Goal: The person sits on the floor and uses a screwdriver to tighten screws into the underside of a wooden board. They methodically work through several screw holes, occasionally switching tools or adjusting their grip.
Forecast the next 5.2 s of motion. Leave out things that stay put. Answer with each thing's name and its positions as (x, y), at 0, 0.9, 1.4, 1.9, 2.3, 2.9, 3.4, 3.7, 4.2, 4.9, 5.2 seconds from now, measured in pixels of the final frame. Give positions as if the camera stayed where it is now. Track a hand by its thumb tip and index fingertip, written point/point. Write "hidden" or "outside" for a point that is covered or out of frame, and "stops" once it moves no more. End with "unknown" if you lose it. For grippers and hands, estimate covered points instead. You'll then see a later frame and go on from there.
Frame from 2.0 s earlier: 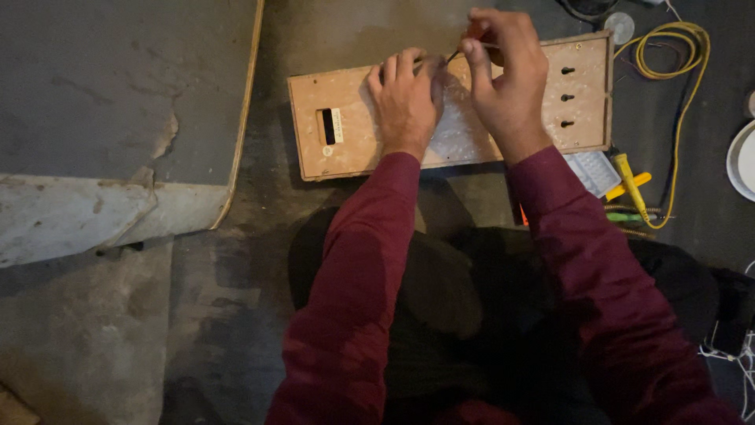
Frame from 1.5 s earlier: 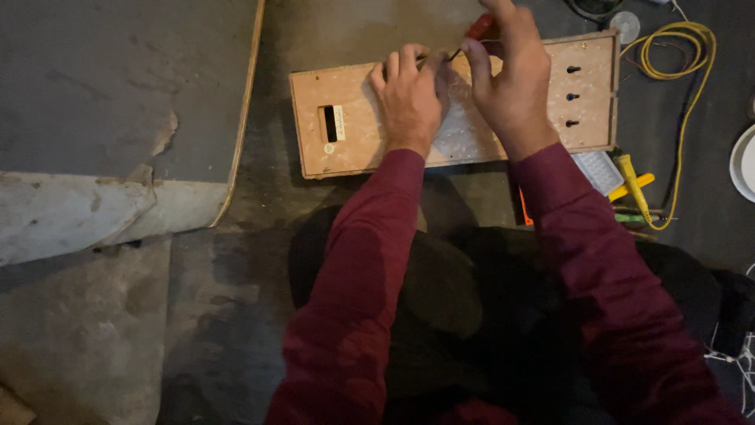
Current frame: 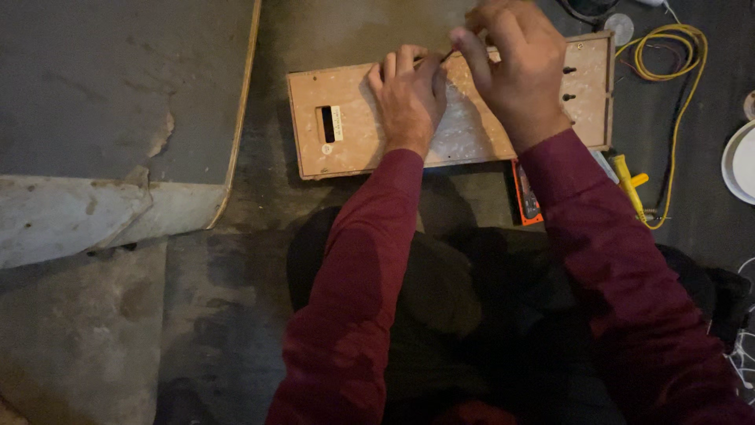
red-handled screwdriver: (470, 38) (456, 30) (462, 37) (461, 31) (460, 28) (461, 30) (455, 28) (459, 24) (459, 24) (462, 21) (463, 32)
right hand: (458, 31)/(475, 21) (466, 31)/(474, 25) (469, 29)/(465, 14) (465, 25)/(471, 12) (460, 20)/(469, 10) (465, 19)/(474, 10) (464, 32)/(456, 11) (456, 23)/(464, 5) (452, 22)/(462, 1) (462, 27)/(464, 7) (466, 21)/(474, 8)

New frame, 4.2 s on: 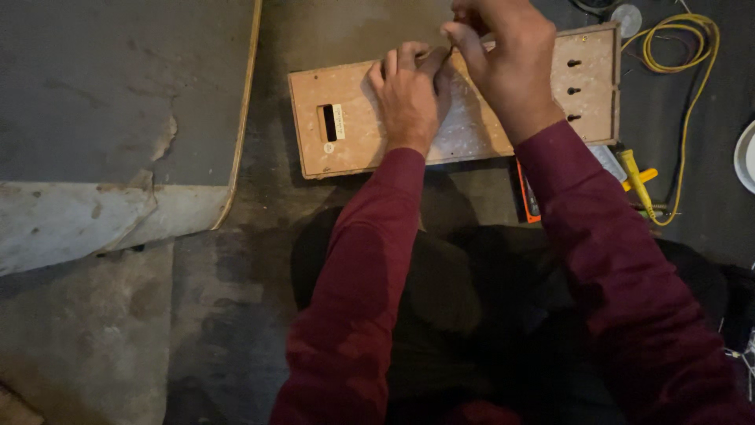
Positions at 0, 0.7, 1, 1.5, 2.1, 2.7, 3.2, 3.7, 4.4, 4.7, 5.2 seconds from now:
red-handled screwdriver: (458, 24) (460, 21) (462, 32) (463, 29) (461, 28) (462, 26) (465, 24) (466, 28) (462, 28) (462, 34) (457, 40)
right hand: (451, 22)/(460, 1) (462, 27)/(462, 6) (465, 20)/(473, 8) (461, 28)/(467, 10) (463, 16)/(468, 5) (455, 22)/(469, 7) (458, 16)/(469, 8) (481, 15)/(476, 13) (466, 15)/(471, 6) (471, 24)/(478, 15) (454, 24)/(491, 21)

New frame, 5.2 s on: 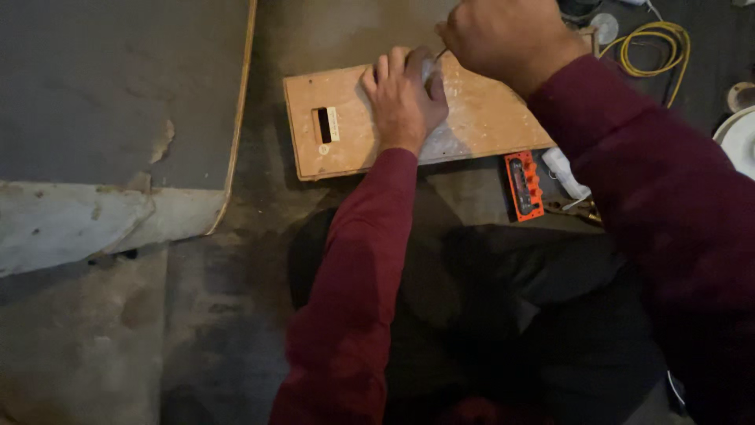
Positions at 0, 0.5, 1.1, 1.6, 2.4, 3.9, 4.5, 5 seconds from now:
red-handled screwdriver: (445, 50) (430, 44) (439, 52) (434, 49) (439, 51) stops
right hand: (442, 34)/(475, 31) (435, 43)/(453, 27) (439, 40)/(464, 24) (446, 35)/(458, 29) (440, 44)/(461, 22) (452, 40)/(467, 26) stops

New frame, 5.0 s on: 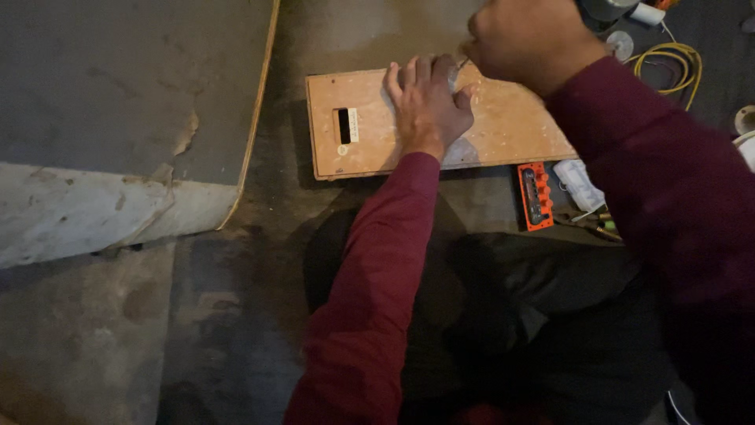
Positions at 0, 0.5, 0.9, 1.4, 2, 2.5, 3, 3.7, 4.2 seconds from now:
right hand: (475, 47)/(496, 43) (481, 50)/(487, 41) (466, 44)/(472, 27) (474, 37)/(492, 26) (471, 55)/(483, 39) (459, 33)/(473, 26) (472, 41)/(494, 34) (474, 47)/(499, 34) (478, 50)/(492, 40)

